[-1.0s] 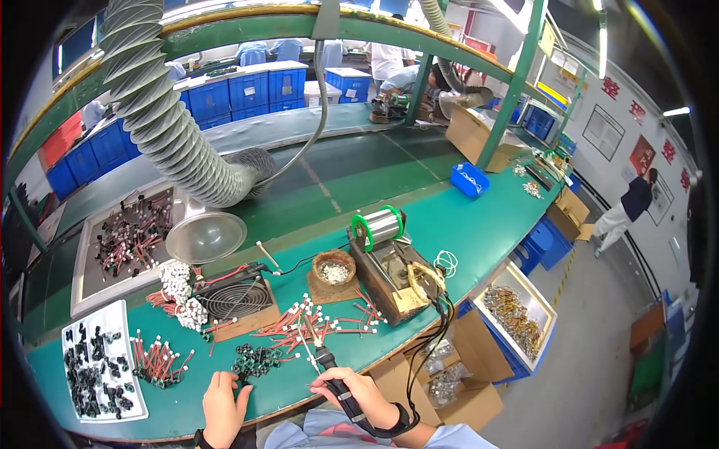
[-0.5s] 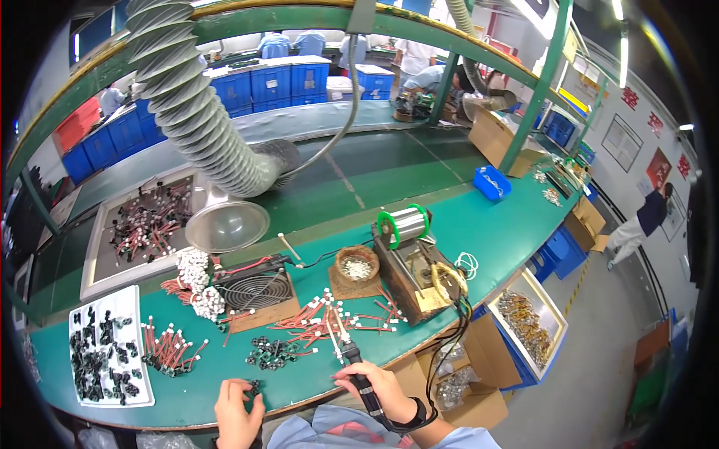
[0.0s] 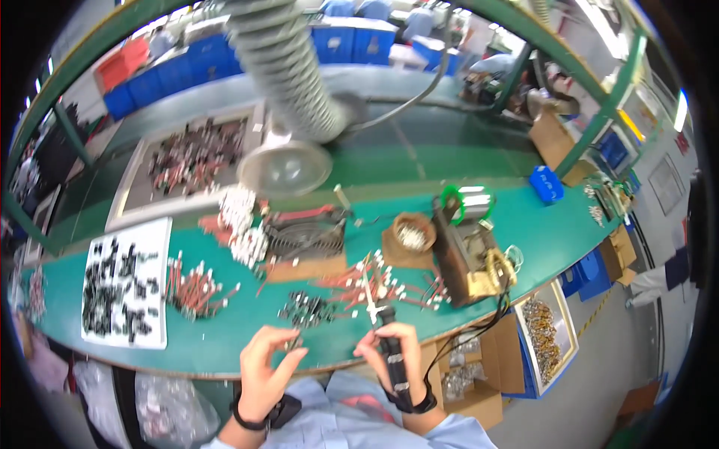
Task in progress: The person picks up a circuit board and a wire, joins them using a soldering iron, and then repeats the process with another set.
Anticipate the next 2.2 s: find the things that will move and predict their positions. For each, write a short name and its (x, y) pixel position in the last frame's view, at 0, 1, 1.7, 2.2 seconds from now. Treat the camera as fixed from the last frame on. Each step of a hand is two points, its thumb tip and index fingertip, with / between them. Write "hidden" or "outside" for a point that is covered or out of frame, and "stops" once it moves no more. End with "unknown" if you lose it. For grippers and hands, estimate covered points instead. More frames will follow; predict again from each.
black soldering iron: (391, 346) (373, 341) (372, 337) (367, 347)
small green circuit board: (293, 343) (324, 354) (311, 361) (321, 368)
left hand: (303, 354)/(294, 335) (324, 364)/(322, 348) (312, 367)/(315, 348) (315, 369)/(320, 357)
right hand: (359, 348)/(380, 330) (339, 358)/(360, 332) (344, 359)/(366, 332) (335, 366)/(357, 338)

